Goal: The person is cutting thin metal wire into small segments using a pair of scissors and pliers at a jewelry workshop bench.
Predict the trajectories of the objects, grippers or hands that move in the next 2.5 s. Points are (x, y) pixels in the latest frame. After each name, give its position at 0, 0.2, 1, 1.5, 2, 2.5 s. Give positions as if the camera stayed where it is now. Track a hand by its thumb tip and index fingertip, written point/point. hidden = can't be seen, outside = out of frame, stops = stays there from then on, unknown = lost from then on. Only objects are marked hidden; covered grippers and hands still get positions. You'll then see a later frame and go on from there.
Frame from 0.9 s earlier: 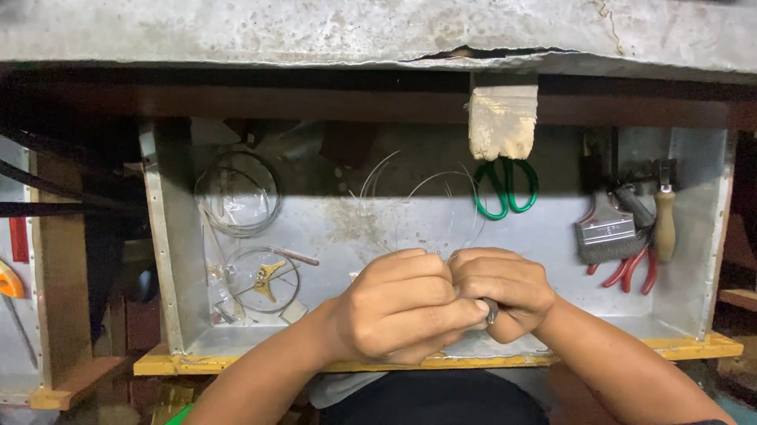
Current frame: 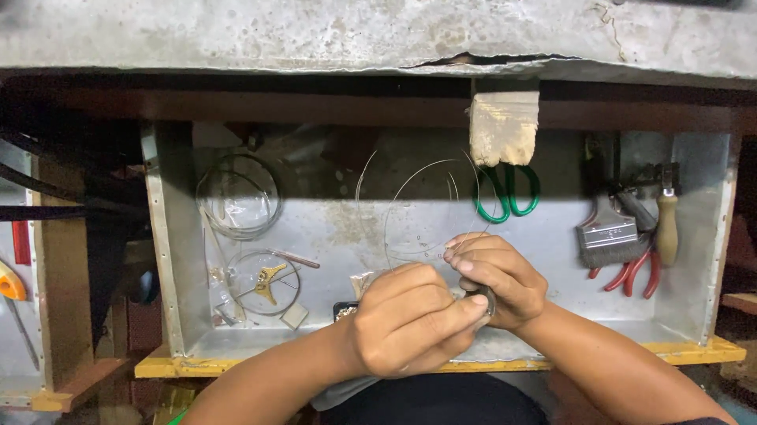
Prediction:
small dark metal tool: (483, 301) (483, 301) (491, 297) (488, 319) (482, 294) (484, 291)
left hand: (485, 309)/(479, 300) (483, 310)/(481, 299) (474, 309)/(480, 299) (464, 316)/(483, 319) (469, 312)/(480, 302) (476, 301)/(478, 291)
right hand: (471, 295)/(460, 267) (476, 293)/(460, 266) (471, 304)/(460, 276) (473, 299)/(466, 315) (462, 290)/(453, 269) (468, 300)/(456, 262)

